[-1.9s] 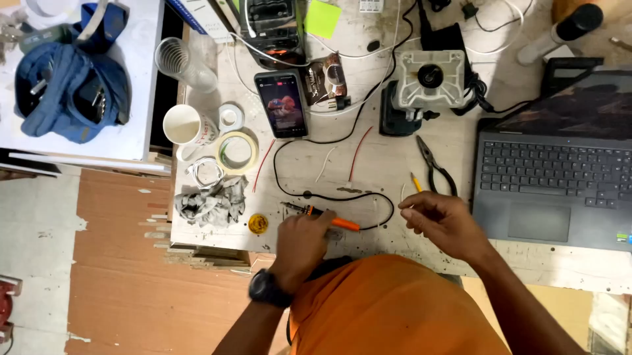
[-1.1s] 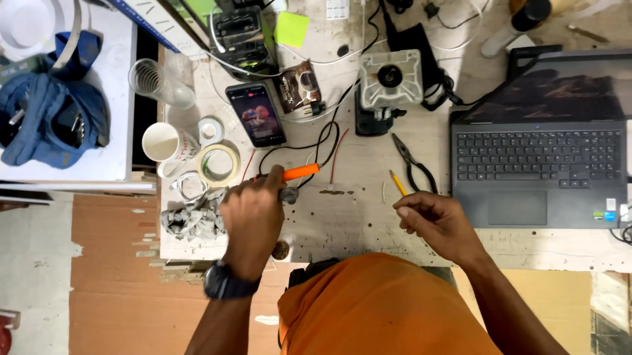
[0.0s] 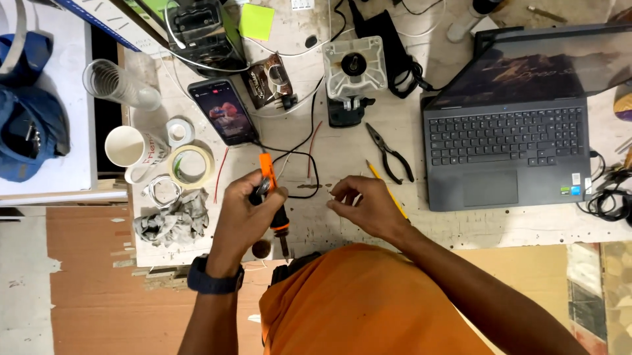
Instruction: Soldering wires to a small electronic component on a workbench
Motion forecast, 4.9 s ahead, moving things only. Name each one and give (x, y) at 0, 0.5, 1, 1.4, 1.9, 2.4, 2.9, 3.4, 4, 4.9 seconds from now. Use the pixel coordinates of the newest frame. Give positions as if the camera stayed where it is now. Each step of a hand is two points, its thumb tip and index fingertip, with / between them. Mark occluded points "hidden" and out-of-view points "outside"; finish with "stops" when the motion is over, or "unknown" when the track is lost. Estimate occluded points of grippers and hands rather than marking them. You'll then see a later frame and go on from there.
orange and black soldering iron: (275, 202) (299, 194) (308, 193) (309, 193) (310, 194) (312, 195) (325, 196) (333, 200) (328, 199) (327, 199)
small coil of grey solder wire: (261, 190) (298, 186) (307, 187) (307, 186) (309, 187) (312, 187) (325, 189) (336, 193) (330, 192) (329, 191)
left hand: (281, 190)/(280, 197) (318, 197)/(316, 193) (332, 193)/(333, 189) (333, 194)/(333, 192) (332, 196)/(332, 192) (336, 196)/(335, 192) (347, 200)/(346, 197) (354, 207)/(353, 207) (351, 206)/(348, 207) (352, 204)/(347, 204)
right hand: (331, 205)/(333, 194) (340, 200)/(335, 190) (340, 199)/(332, 188) (341, 200)/(333, 189) (342, 198)/(335, 186) (348, 190)/(343, 181) (360, 198)/(353, 191) (361, 205)/(360, 199) (367, 201)/(358, 195) (365, 198)/(354, 197)

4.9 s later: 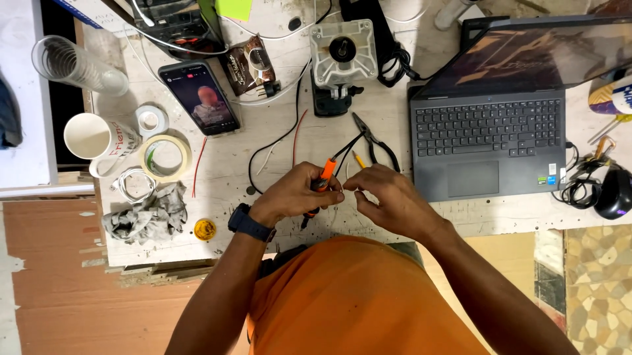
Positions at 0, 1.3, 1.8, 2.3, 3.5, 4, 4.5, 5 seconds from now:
orange and black soldering iron: (317, 193) (288, 175) (327, 163) (396, 152) (379, 167) (374, 166) (372, 164) (378, 161)
small coil of grey solder wire: (319, 184) (295, 166) (331, 153) (216, 135) (270, 195) (275, 196) stops
left hand: (343, 198)/(338, 198) (299, 182)/(295, 155) (349, 182)/(335, 138) (225, 171)/(236, 155) (284, 195)/(287, 187) (287, 195)/(290, 185) stops
right hand: (357, 192)/(345, 191) (449, 197)/(441, 187) (369, 134)/(336, 144) (433, 136)/(416, 140) (412, 149)/(398, 155) (404, 146)/(390, 153) (400, 145)/(389, 154) (406, 138)/(400, 158)

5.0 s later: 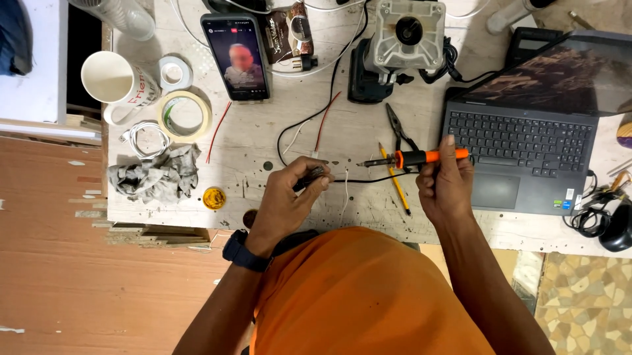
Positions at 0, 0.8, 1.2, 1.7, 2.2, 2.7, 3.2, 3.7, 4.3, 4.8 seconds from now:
orange and black soldering iron: (414, 158) (417, 159) (409, 163) (406, 163) (405, 163) (404, 162) (402, 162) (399, 162) stops
left hand: (328, 175)/(330, 167) (322, 176)/(325, 171) (325, 172)/(328, 168) (325, 171)/(328, 169) (324, 171)/(327, 169) (323, 172)/(326, 168) (321, 171)/(324, 169) (316, 173)/(319, 171) (311, 174)/(314, 171) (313, 173)/(314, 169)
right hand: (450, 138)/(439, 158) (445, 146)/(435, 156) (437, 146)/(434, 159) (432, 146)/(428, 159) (431, 145)/(428, 159) (430, 144)/(427, 158) (428, 143)/(425, 157) (425, 145)/(421, 156) (421, 145)/(415, 156) (420, 144)/(414, 155)

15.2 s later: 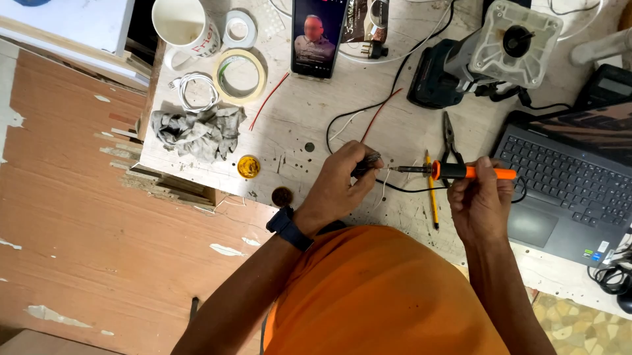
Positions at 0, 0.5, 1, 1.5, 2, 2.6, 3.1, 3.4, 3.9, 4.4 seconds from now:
small coil of grey solder wire: (366, 164) (366, 164) (365, 163) (364, 163) (352, 155) (369, 169) stops
left hand: (378, 169)/(380, 165) (377, 170)/(378, 165) (377, 169)/(380, 164) (376, 170)/(375, 165) (361, 164)/(369, 160) (382, 177)/(386, 180) stops

